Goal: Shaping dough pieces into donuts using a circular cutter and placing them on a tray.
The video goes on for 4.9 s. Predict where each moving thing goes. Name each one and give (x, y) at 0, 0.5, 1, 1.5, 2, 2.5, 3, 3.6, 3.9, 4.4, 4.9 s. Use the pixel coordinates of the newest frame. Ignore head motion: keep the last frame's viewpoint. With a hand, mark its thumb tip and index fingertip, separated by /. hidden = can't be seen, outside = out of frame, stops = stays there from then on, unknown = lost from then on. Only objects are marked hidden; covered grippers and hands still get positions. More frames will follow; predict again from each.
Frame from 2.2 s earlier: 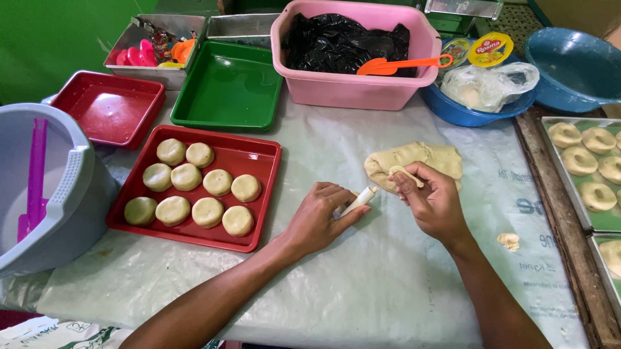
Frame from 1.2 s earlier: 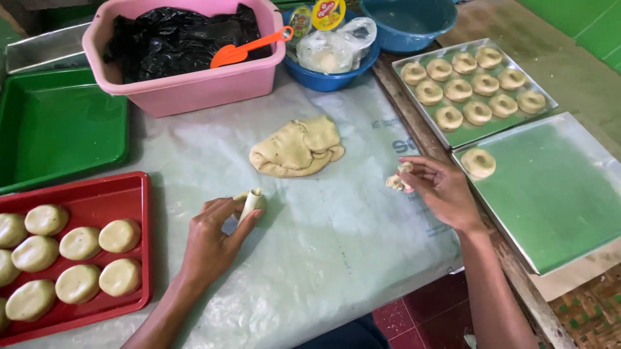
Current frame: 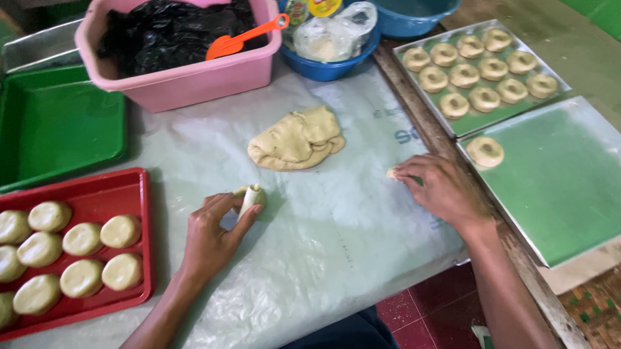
white tube cutter: (249, 202) (215, 196) hidden hidden hidden (213, 214) stops
round donut dough piece: (243, 198) (243, 198) (243, 198) (243, 204) (246, 213) (336, 174) (552, 140) (526, 140) (529, 139) (524, 141) (522, 143)
left hand: (258, 212)/(248, 203) (219, 198)/(212, 211) (222, 211)/(214, 191) (241, 211)/(230, 202) (249, 222)/(235, 204) (299, 191)/(291, 166) (477, 214)/(486, 198) (517, 241)/(524, 225) (513, 240)/(521, 226) (510, 241)/(518, 225) (504, 241)/(513, 224)
right hand: (405, 180)/(397, 176) (382, 155)/(376, 137) (267, 193)/(261, 180) (249, 199)/(251, 188) (253, 216)/(247, 207) (343, 174)/(333, 154) (557, 131)/(550, 131) (522, 131)/(522, 132) (529, 129)/(524, 131) (520, 132)/(515, 134) (528, 135)/(518, 139)

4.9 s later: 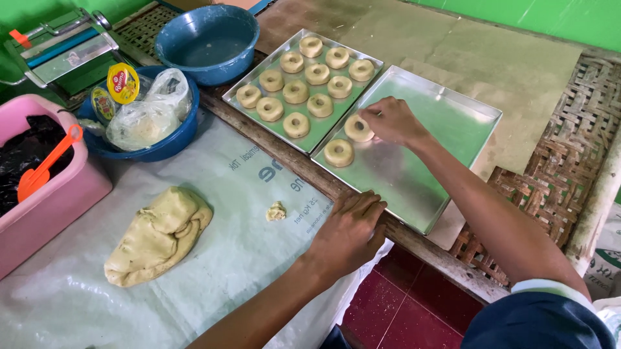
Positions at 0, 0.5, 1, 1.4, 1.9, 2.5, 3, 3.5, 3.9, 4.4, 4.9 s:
left hand: (381, 227)/(383, 206) (378, 226)/(380, 205) (370, 257)/(379, 226) (241, 341)/(239, 298) outside outside outside/(121, 346) outside/(145, 339) outside/(120, 338) outside/(120, 339) outside
right hand: (365, 116)/(363, 121) (368, 120)/(362, 119) (376, 100)/(369, 97) (257, 150)/(245, 141) outside outside outside outside outside outside outside

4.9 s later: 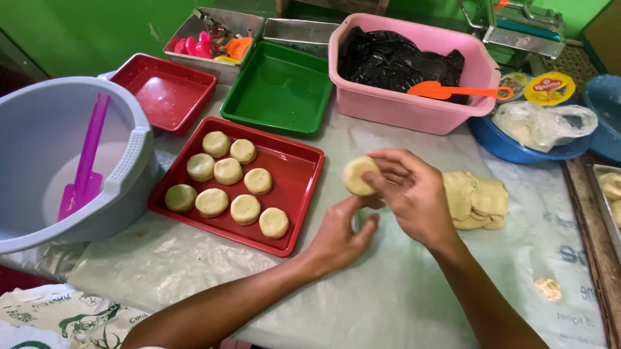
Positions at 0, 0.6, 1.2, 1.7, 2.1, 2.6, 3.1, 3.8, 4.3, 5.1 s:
white tube cutter: (354, 220) (354, 220) (354, 220) (353, 221) (352, 222) (351, 223) (418, 179) (383, 205) stops
round donut dough piece: (361, 175) (364, 190) (366, 205) (378, 214) (365, 204) (341, 182) (369, 211) stops
left hand: (375, 222)/(381, 205) (370, 193)/(370, 180) (378, 217)/(372, 196) (376, 223)/(358, 174) (371, 213)/(353, 170) (360, 201)/(341, 159) (372, 229)/(375, 198) (381, 232)/(370, 201) stops
right hand: (363, 177)/(369, 152) (371, 216)/(375, 165) (365, 219)/(359, 186) (358, 224)/(363, 187) (351, 238)/(364, 179) (343, 220)/(352, 198) (417, 176)/(420, 160) (383, 208)/(380, 193) (381, 209)/(377, 193) (382, 205)/(374, 194)

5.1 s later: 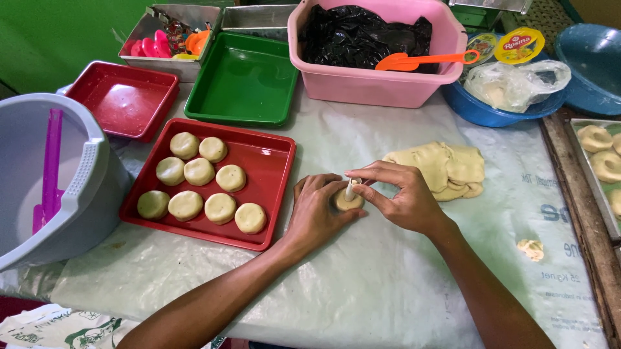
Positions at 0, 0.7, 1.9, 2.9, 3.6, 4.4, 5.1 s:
left hand: (360, 216)/(351, 186) (354, 198)/(353, 187) (353, 200)/(349, 191) (353, 203)/(350, 192) (353, 224)/(349, 181) stops
right hand: (355, 187)/(346, 176) (357, 188)/(349, 179) (355, 191)/(347, 182) (353, 192)/(350, 188) (349, 195)/(348, 189) stops

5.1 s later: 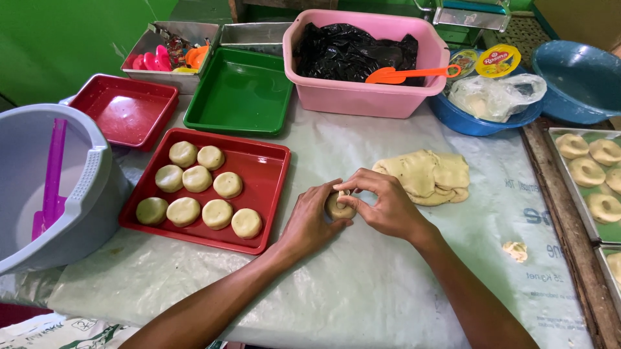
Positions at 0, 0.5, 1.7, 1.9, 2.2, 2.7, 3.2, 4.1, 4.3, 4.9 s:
white tube cutter: (343, 199) (343, 199) (381, 224) (382, 226) (378, 225) (371, 230) stops
round donut dough piece: (340, 206) (340, 206) (343, 207) (343, 207) (342, 207) (343, 207) (342, 207) (349, 193) (383, 175) outside
left hand: (347, 227)/(340, 185) (346, 227)/(341, 183) (349, 229)/(341, 210) (349, 227)/(345, 209) (348, 228)/(341, 207) (346, 224)/(341, 209) (344, 211)/(328, 204) (340, 201)/(313, 160) (367, 182)/(337, 138) (610, 336)/outside
right hand: (339, 200)/(336, 192) (342, 198)/(340, 194) (371, 209)/(372, 206) (369, 210)/(370, 207) (364, 205)/(365, 201) (369, 198)/(353, 199) (362, 200)/(345, 199) (355, 195)/(348, 181) (390, 169)/(381, 156) outside

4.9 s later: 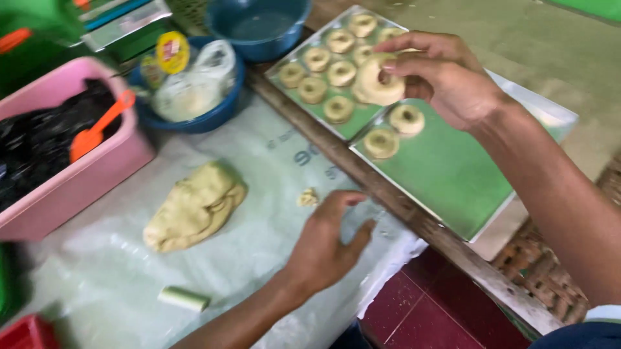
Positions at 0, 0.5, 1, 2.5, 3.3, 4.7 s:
round donut dough piece: (380, 80) (444, 95) (434, 95) (419, 110) hidden hidden
left hand: (370, 227)/(364, 197) (438, 241)/(441, 213) (438, 243)/(445, 212) (262, 326)/(258, 294) outside/(134, 340) outside
right hand: (391, 68)/(376, 52) (445, 88)/(442, 83) (436, 87)/(431, 86) (226, 227)/(230, 225) outside outside

